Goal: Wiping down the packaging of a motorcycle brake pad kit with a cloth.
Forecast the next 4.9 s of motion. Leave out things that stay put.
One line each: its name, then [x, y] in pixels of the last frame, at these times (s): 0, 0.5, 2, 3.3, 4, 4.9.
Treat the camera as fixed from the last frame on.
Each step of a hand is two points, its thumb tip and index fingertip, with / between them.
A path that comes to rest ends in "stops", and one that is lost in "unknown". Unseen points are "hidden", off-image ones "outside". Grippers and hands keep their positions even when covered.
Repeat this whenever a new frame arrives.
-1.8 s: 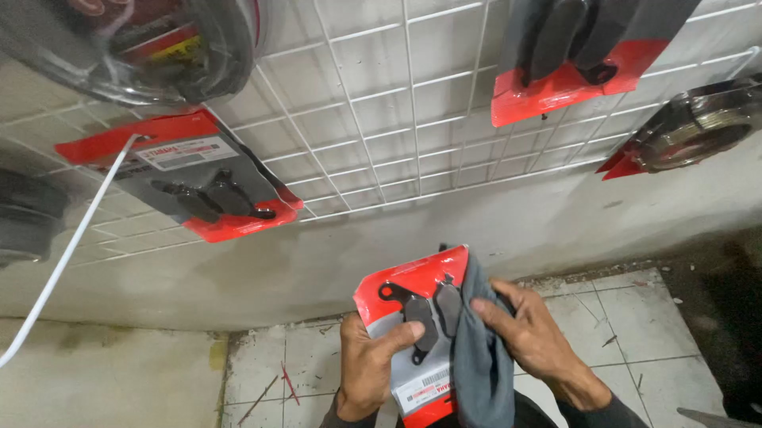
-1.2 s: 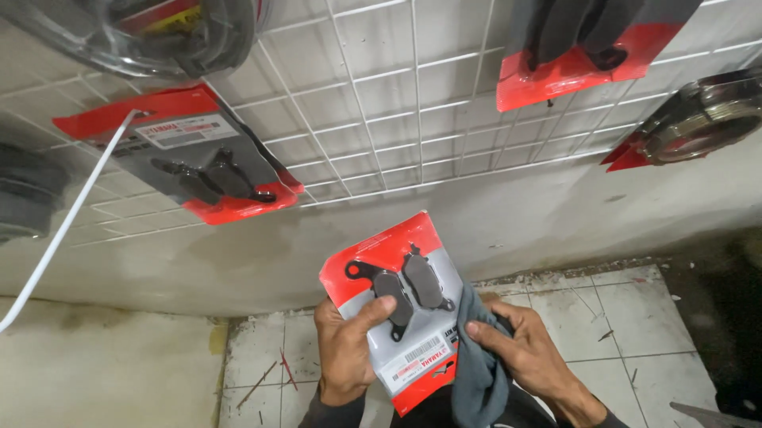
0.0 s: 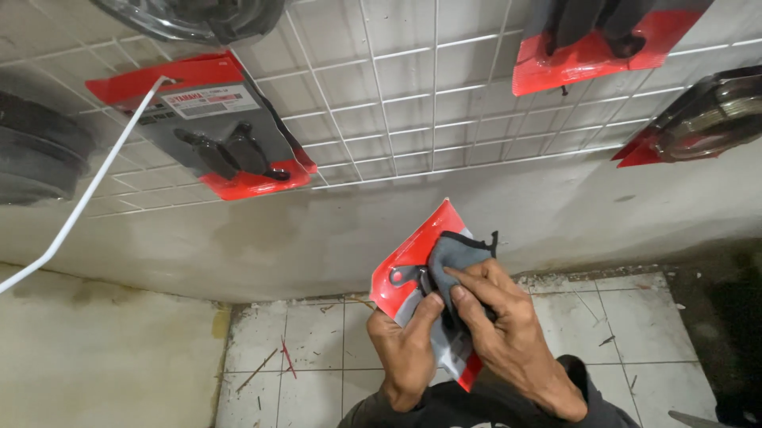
red and grey Yamaha brake pad pack: [429, 289] [422, 284] [425, 261] [416, 248] [445, 295] [404, 267]
grey cloth with yellow backing: [458, 262] [453, 269] [485, 253] [460, 267] [525, 303] [498, 329]
left hand: [434, 297]/[429, 281] [423, 293]/[418, 275] [421, 264]/[409, 240] [403, 251]/[397, 230] [434, 289]/[438, 265] [391, 260]/[388, 237]
right hand: [459, 294]/[447, 271] [453, 300]/[444, 278] [469, 292]/[465, 268] [435, 312]/[432, 290] [483, 247]/[479, 250] [464, 286]/[458, 292]

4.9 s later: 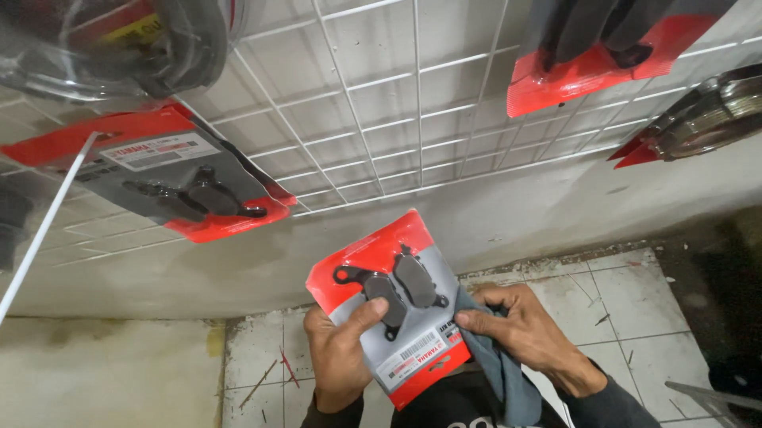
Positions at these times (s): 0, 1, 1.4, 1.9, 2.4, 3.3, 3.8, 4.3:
red and grey Yamaha brake pad pack: [395, 306] [397, 281] [402, 283] [410, 290] [435, 324] [394, 288] [397, 273] [396, 288]
grey cloth with yellow backing: [500, 363] [444, 319] [439, 346] [439, 349] [478, 306] [467, 341] [441, 369] [540, 264]
left hand: [380, 304]/[375, 277] [395, 292]/[383, 265] [393, 296]/[380, 271] [412, 309]/[402, 286] [427, 330]/[424, 308] [382, 305]/[370, 283] [375, 291]/[363, 273] [375, 298]/[364, 275]
right hand: [460, 318]/[455, 322] [438, 335]/[435, 315] [447, 367]/[441, 340] [441, 316]/[431, 286] [467, 258]/[460, 234] [512, 279]/[491, 279] [451, 326]/[444, 309] [543, 239]/[590, 204]

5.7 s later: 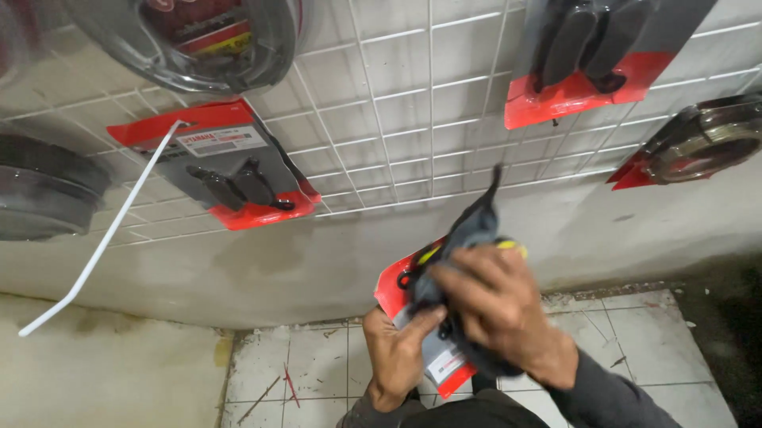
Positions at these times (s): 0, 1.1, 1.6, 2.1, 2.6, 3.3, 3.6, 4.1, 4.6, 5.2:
red and grey Yamaha brake pad pack: [423, 315] [429, 325] [412, 297] [403, 260] [405, 299] [382, 286] [399, 270] [356, 262] [360, 295] [297, 339]
grey cloth with yellow backing: [462, 256] [447, 244] [488, 299] [471, 362] [527, 298] [410, 240] [395, 248] [453, 279] [443, 221] [362, 258]
left hand: [435, 311]/[434, 305] [428, 304]/[431, 289] [405, 303]/[403, 283] [379, 283]/[368, 264] [365, 341]/[392, 289] [331, 321]/[367, 280] [335, 307]/[377, 264] [298, 342]/[332, 279] [298, 321]/[323, 281] [235, 375]/[248, 349]
right hand: [448, 303]/[429, 279] [458, 298]/[450, 287] [467, 268]/[476, 252] [483, 289]/[465, 271] [471, 274]/[469, 260] [420, 282]/[412, 266] [409, 317]/[404, 284] [464, 242]/[456, 252] [472, 246]/[439, 229] [355, 294]/[363, 274]

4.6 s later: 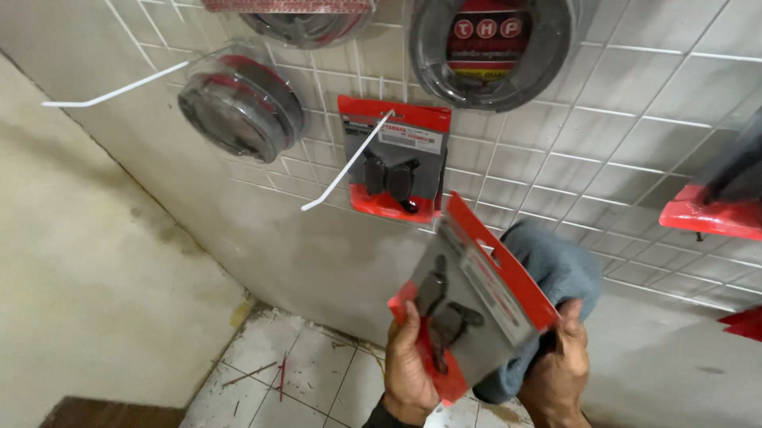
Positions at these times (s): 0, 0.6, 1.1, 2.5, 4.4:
red and grey Yamaha brake pad pack: [467, 303] [391, 317] [427, 315] [394, 336] [347, 259]
grey cloth with yellow backing: [550, 276] [472, 275] [473, 244] [446, 250] [439, 287]
left hand: [407, 301]/[436, 278] [336, 321]/[347, 307] [400, 346]/[400, 329] [370, 359]/[391, 325] [299, 292]/[298, 266]
right hand: [574, 308]/[539, 282] [458, 301]/[462, 289] [496, 258]/[494, 235] [426, 274]/[430, 276] [403, 299]/[409, 292]

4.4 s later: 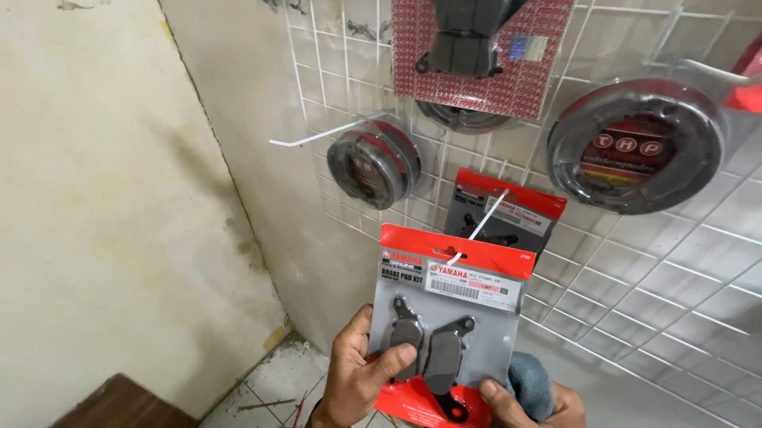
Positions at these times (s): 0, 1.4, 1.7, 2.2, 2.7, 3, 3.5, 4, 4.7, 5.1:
red and grey Yamaha brake pad pack: [445, 327] [463, 310] [471, 307] [470, 297] [491, 284] [491, 280] [499, 258] [507, 244] [511, 240] [516, 238]
grey cloth with yellow backing: [530, 383] [515, 376] [522, 371] [521, 359] [525, 350] [519, 350] [532, 323] [535, 302] [544, 302] [534, 318]
left hand: [408, 349]/[406, 322] [416, 318]/[418, 285] [425, 313]/[427, 279] [429, 304]/[431, 273] [433, 277]/[423, 237] [428, 229]/[429, 211] [448, 217]/[446, 203] [458, 204]/[455, 194] [462, 205]/[458, 194] [456, 210]/[447, 193]
right hand: [489, 384]/[494, 377] [480, 372]/[484, 371] [489, 363]/[490, 372] [490, 349]/[491, 369] [492, 345]/[500, 337] [493, 338]/[497, 352] [513, 307]/[510, 328] [519, 286]/[516, 308] [522, 286]/[521, 301] [522, 299]/[527, 311]

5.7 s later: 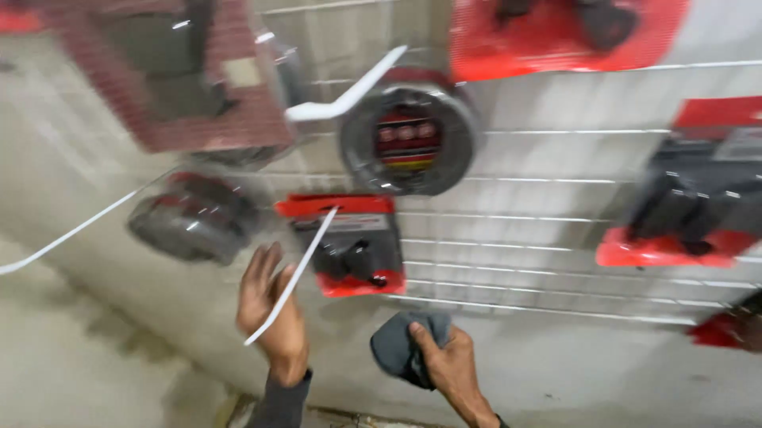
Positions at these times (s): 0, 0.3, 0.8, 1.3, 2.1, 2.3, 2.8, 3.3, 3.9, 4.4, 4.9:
grey cloth with yellow backing: [407, 345] [462, 358] outside outside outside outside outside outside outside outside outside
red and grey Yamaha brake pad pack: [697, 190] [697, 190] [697, 190] [714, 195] [712, 206] [724, 219] [741, 246] outside outside outside [546, 408]
left hand: [291, 269]/[266, 248] [428, 367]/[417, 335] [717, 260]/[672, 187] [705, 228]/[689, 187] [704, 211]/[692, 203] [725, 222]/[717, 214] [743, 255]/[739, 248] outside outside unknown
right hand: [416, 328]/[418, 339] [458, 364]/[472, 345] outside outside outside outside outside outside outside outside outside

